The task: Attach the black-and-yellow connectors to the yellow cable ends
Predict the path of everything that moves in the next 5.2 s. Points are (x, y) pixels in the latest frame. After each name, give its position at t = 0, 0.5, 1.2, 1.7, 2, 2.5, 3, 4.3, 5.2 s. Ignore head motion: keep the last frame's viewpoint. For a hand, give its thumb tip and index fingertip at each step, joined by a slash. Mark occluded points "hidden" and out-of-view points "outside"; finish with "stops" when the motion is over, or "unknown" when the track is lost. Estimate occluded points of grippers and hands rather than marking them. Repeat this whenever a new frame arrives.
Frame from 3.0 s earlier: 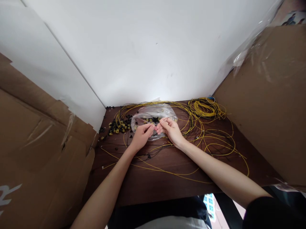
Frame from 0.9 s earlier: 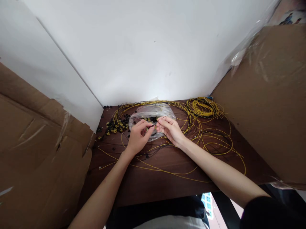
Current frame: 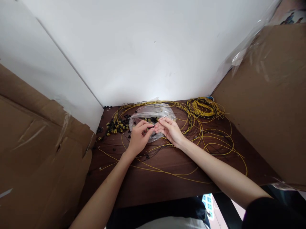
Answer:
right hand: (159, 120)/(160, 122) (157, 124)/(157, 124) (157, 124)/(157, 124) (158, 122)/(158, 123) (157, 124)/(157, 123) (156, 125)/(157, 125) (158, 122)/(158, 122) (156, 126)/(156, 124) (157, 125)/(157, 122)

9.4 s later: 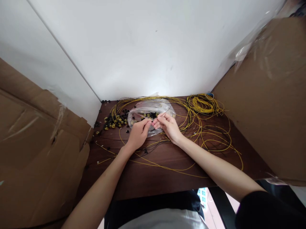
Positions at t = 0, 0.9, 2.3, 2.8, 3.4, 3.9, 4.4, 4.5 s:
right hand: (158, 117)/(159, 118) (154, 122)/(155, 121) (154, 121)/(155, 120) (157, 118)/(158, 118) (157, 118)/(158, 119) (155, 119)/(156, 120) stops

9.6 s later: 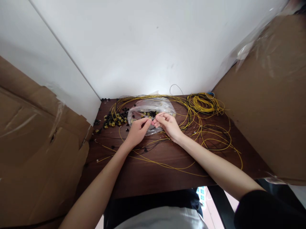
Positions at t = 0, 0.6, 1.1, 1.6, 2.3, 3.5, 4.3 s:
left hand: (152, 120)/(151, 129) (151, 121)/(151, 129) (151, 121)/(150, 129) (151, 121)/(150, 130) (150, 118)/(147, 130) (149, 117)/(150, 130) (151, 119)/(151, 116)
right hand: (156, 117)/(156, 118) (154, 119)/(155, 119) (157, 116)/(158, 117) (155, 118)/(155, 118) (155, 117)/(156, 119) (151, 124)/(151, 121) (153, 120)/(154, 119)

